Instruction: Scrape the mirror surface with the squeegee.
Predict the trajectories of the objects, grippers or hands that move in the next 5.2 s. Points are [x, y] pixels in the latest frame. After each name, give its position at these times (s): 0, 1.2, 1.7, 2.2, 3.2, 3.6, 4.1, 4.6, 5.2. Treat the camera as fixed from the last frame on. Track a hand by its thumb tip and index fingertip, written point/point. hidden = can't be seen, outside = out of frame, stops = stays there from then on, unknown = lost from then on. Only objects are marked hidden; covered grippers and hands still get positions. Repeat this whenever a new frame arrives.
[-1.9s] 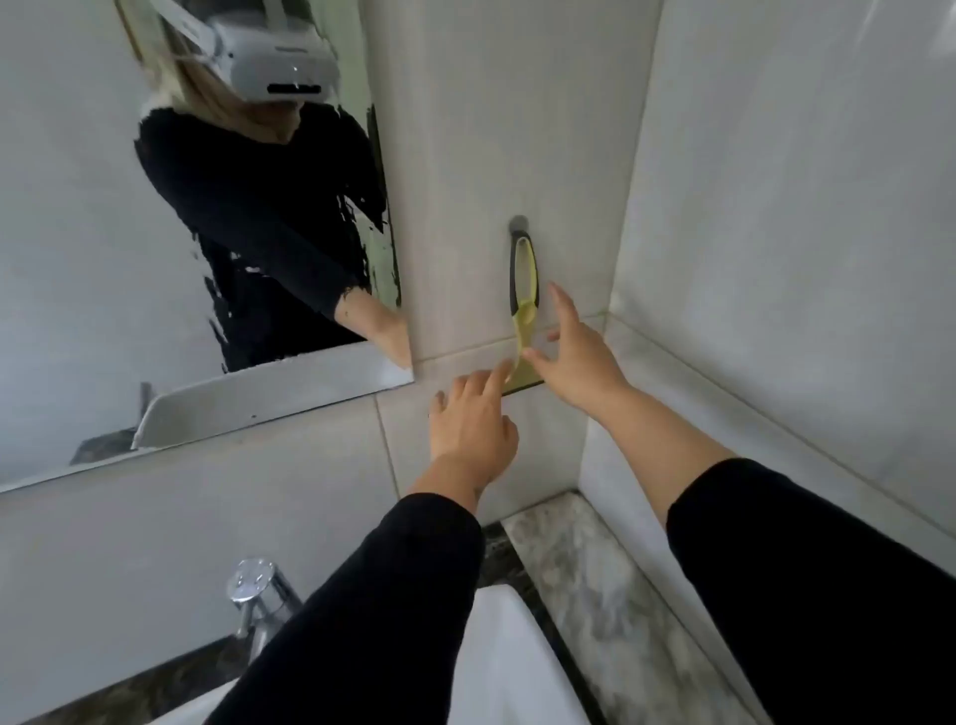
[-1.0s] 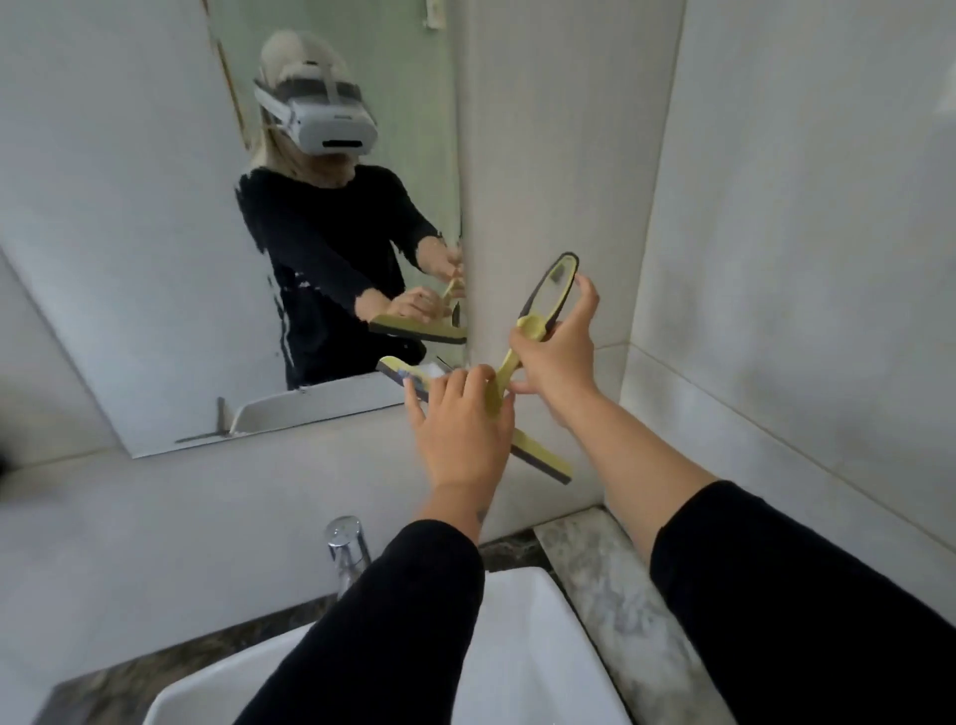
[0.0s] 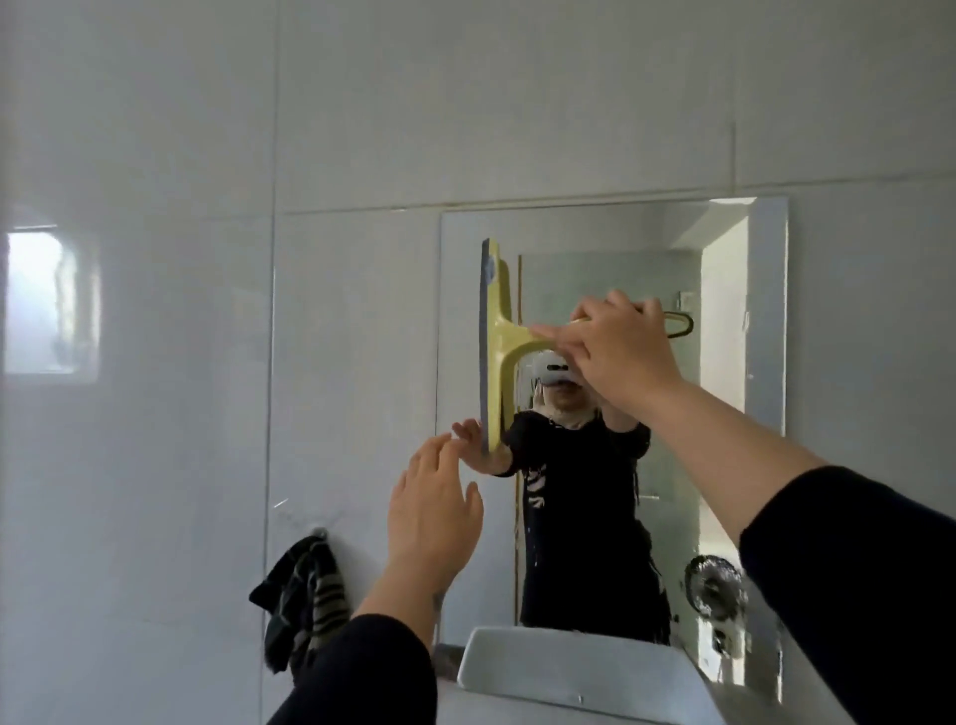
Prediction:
yellow and grey squeegee: [530, 339] [537, 248] [653, 248] [752, 288] [548, 340] [515, 357] [601, 379] [717, 408] [676, 464]
left hand: [475, 479]/[466, 440] [515, 464]/[496, 393] [591, 459]/[574, 393] [590, 464]/[575, 393] [520, 495]/[480, 424] [514, 496]/[467, 434] [540, 501]/[489, 434] [581, 524]/[548, 444] [559, 529]/[528, 448]
right hand: [564, 330]/[532, 319] [573, 240]/[536, 217] [695, 238]/[652, 219] [773, 302]/[753, 266] [537, 367]/[556, 326] [531, 391]/[520, 336] [644, 403]/[596, 362] [750, 447]/[722, 392] [659, 491]/[684, 452]

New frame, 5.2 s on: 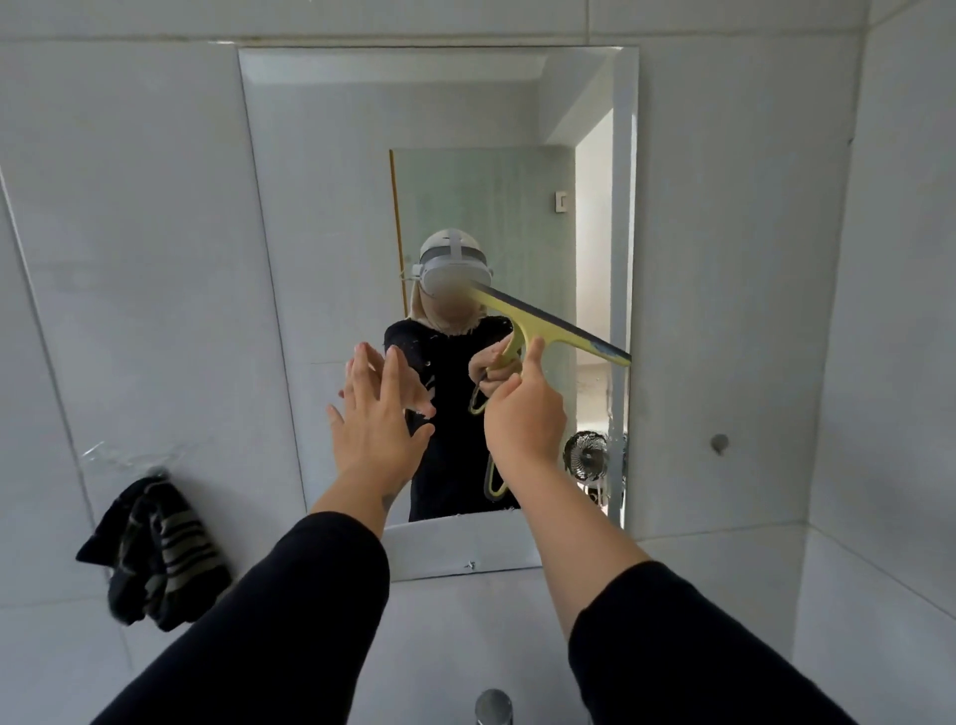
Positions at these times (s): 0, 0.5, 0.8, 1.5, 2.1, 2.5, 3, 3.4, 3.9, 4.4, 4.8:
yellow and grey squeegee: [536, 341] [419, 372] [375, 399] [515, 400] [574, 444] [542, 464] [422, 494] [381, 519] [435, 529] [522, 523] [575, 536]
left hand: [431, 422]/[390, 344] [340, 438]/[283, 369] [321, 443]/[266, 376] [452, 452]/[421, 381] [464, 461]/[440, 387] [418, 474]/[389, 406] [340, 490]/[299, 425] [324, 509]/[283, 449] [382, 523]/[343, 461] [437, 523]/[401, 453] [437, 529]/[404, 453]
right hand: [521, 369]/[543, 329] [405, 400]/[428, 356] [381, 450]/[378, 384] [565, 431]/[509, 381] [577, 486]/[579, 431] [529, 501]/[550, 455] [409, 532]/[429, 479] [383, 586]/[380, 506] [475, 557]/[427, 510] [572, 552]/[515, 502] [600, 592]/[573, 525]

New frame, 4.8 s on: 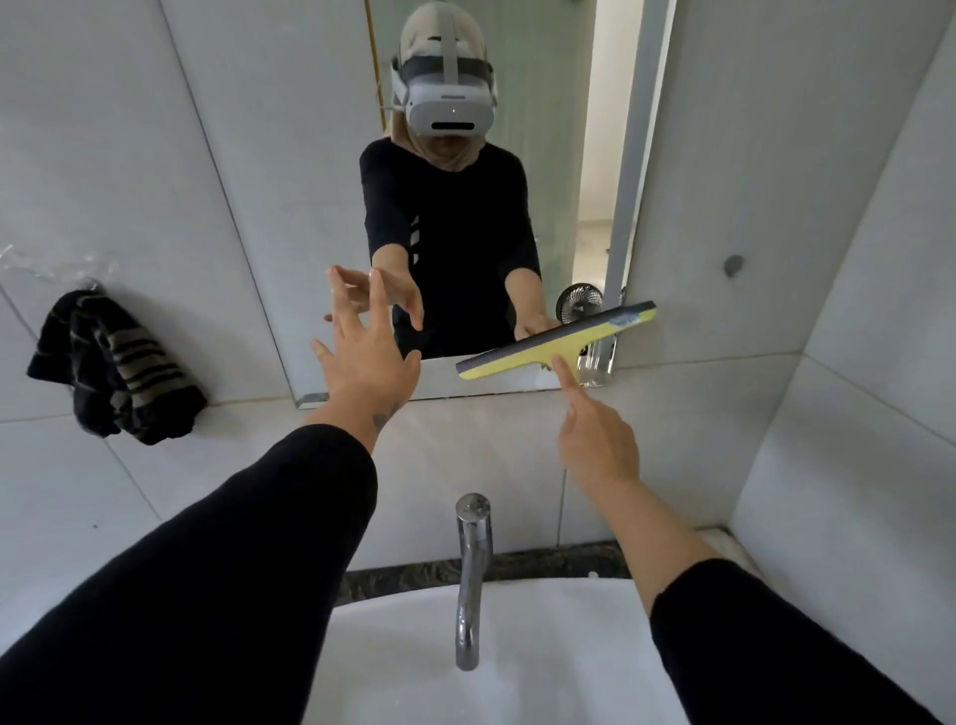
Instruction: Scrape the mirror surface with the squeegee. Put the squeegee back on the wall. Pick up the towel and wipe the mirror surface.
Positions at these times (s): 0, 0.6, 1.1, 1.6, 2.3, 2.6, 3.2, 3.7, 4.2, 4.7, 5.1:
yellow and grey squeegee: [562, 359] [519, 391] [388, 425] [378, 487] [456, 438] [555, 393] [707, 372] [709, 372] [708, 365] [708, 365] hidden
left hand: [414, 350]/[373, 267] [387, 349]/[350, 275] [286, 397]/[243, 330] [248, 439]/[212, 374] [366, 433]/[371, 425] [455, 398]/[463, 398] [644, 406]/[640, 395] [659, 425]/[645, 394] [598, 423]/[598, 400] [233, 414]/[238, 381] [43, 376]/[17, 326]
right hand: [582, 411]/[560, 348] [503, 434]/[521, 381] [376, 463]/[385, 410] [385, 524]/[387, 440] [462, 411]/[434, 421] [580, 315]/[596, 231] [707, 302]/[739, 251] [705, 320]/[737, 268] [641, 340]/[650, 310] [315, 374]/[317, 347] [89, 324]/[73, 274]

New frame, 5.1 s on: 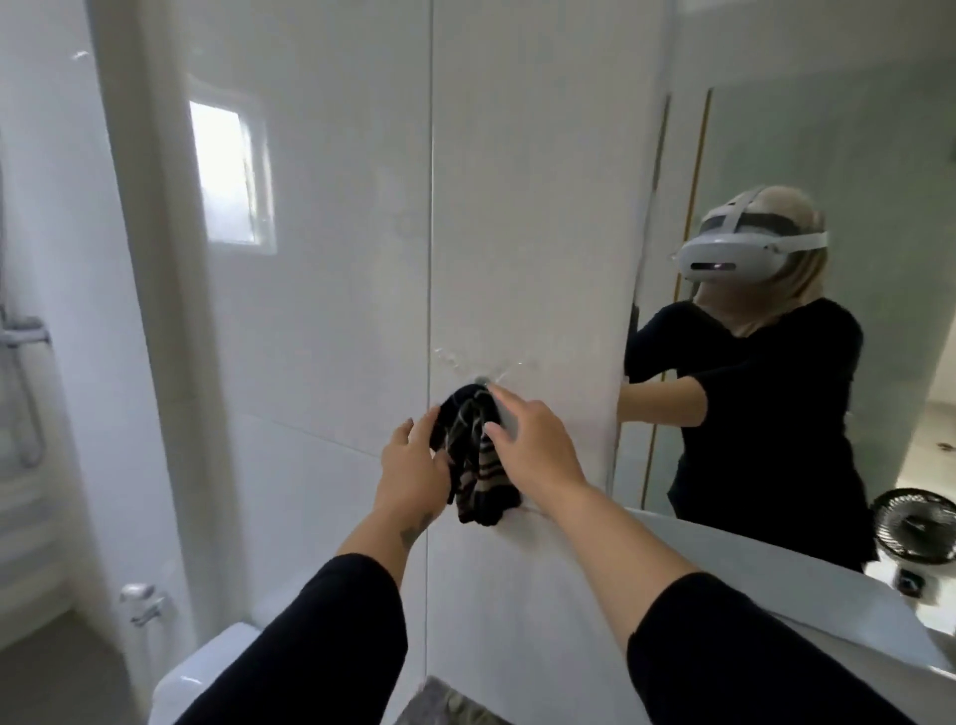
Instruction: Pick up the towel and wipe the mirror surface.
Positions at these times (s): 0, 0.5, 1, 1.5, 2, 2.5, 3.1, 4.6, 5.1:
dark striped towel: [475, 453] [472, 453] [632, 348] [934, 195] outside [746, 31] outside [705, 132] [867, 133]
left hand: [440, 446]/[437, 403] [455, 412]/[459, 382] [633, 276]/[621, 223] outside/[938, 35] [773, 275]/[699, 188] [723, 319]/[697, 192] [851, 271]/[771, 152] [734, 295]/[651, 214] [773, 290]/[681, 209]
right hand: [488, 418]/[489, 376] [484, 397]/[477, 367] [651, 210]/[642, 178] outside outside outside outside [667, 101]/[661, 42] [836, 104]/[828, 36]

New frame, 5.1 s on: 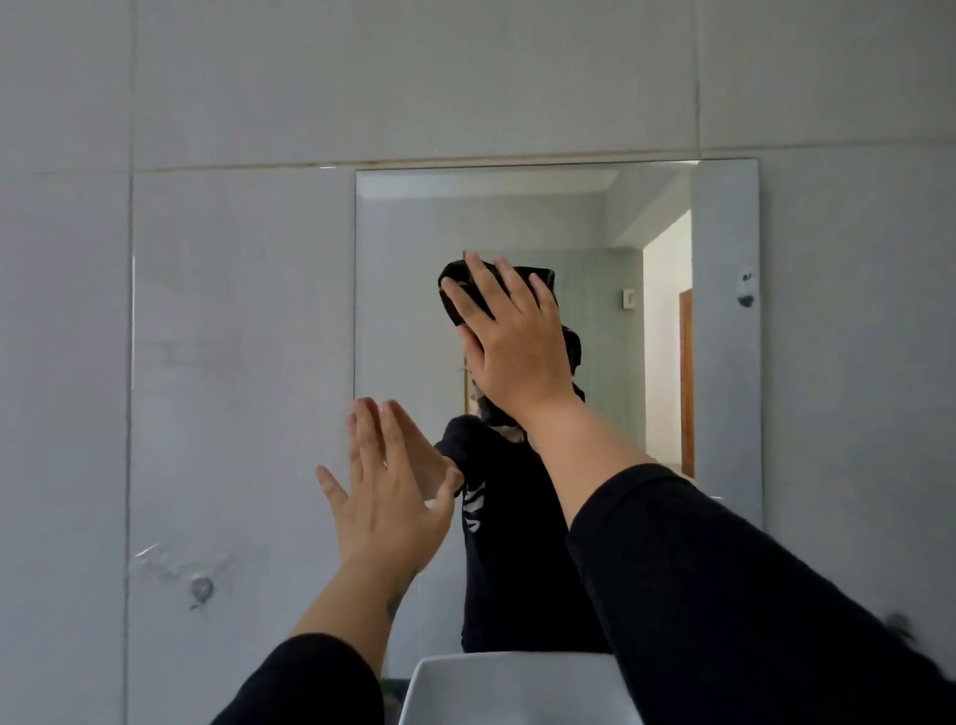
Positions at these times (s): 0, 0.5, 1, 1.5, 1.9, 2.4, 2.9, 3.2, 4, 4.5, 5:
dark striped towel: [508, 332] [701, 389] [617, 416] [405, 458] [490, 514] [706, 562] [567, 589] [456, 609] [647, 674] outside [458, 709]
left hand: [456, 463]/[374, 398] [471, 487]/[384, 417] [449, 500]/[361, 421] [378, 561]/[298, 476] [429, 600]/[363, 500] [454, 590]/[372, 504] [417, 553]/[375, 500] [385, 546]/[376, 501] [422, 561]/[372, 510] [418, 561]/[367, 510] [398, 568]/[368, 511]
right hand: [470, 322]/[455, 278] [677, 353]/[687, 306] [590, 396]/[600, 354] [370, 454]/[354, 412] [447, 519]/[428, 478] [682, 531]/[693, 484] [530, 576]/[531, 528] [402, 609]/[384, 563] [603, 660]/[586, 614] [662, 708]/[674, 660] [410, 713]/[374, 673]

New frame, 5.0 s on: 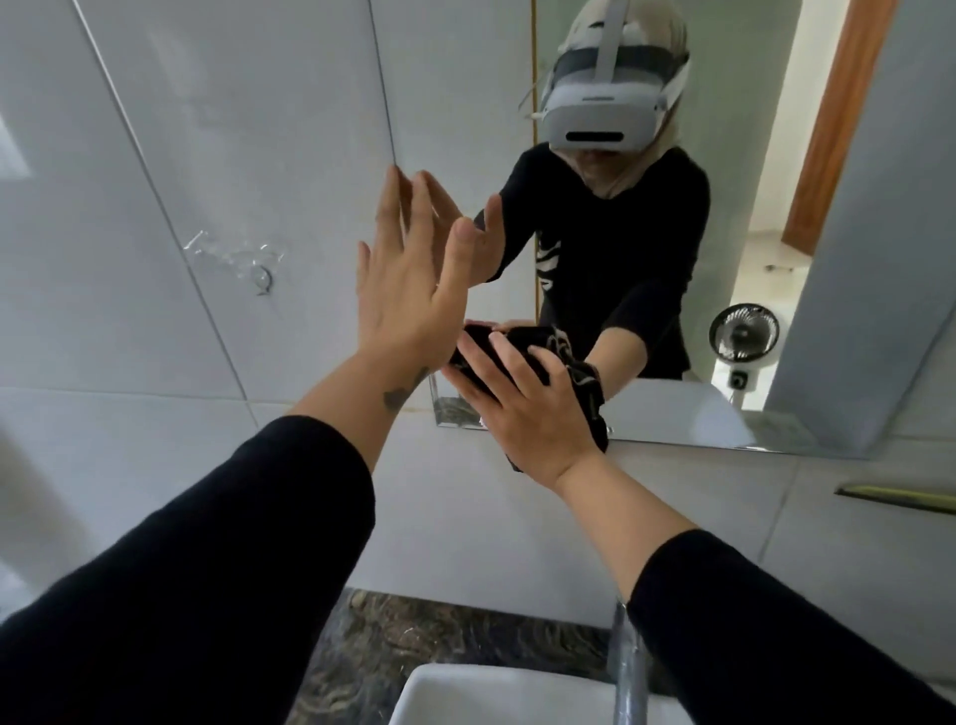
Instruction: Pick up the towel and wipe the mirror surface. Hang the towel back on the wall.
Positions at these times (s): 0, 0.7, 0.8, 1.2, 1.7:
dark striped towel: [535, 386] [317, 417] [279, 381] [254, 339] [272, 358]
left hand: [458, 221]/[415, 167] [281, 371]/[262, 336] [244, 348]/[209, 301] [189, 292]/[227, 248] [241, 362]/[248, 291]
right hand: [486, 389]/[447, 352] [291, 304]/[263, 263] [284, 288]/[230, 240] [306, 283]/[255, 242] [308, 364]/[291, 298]

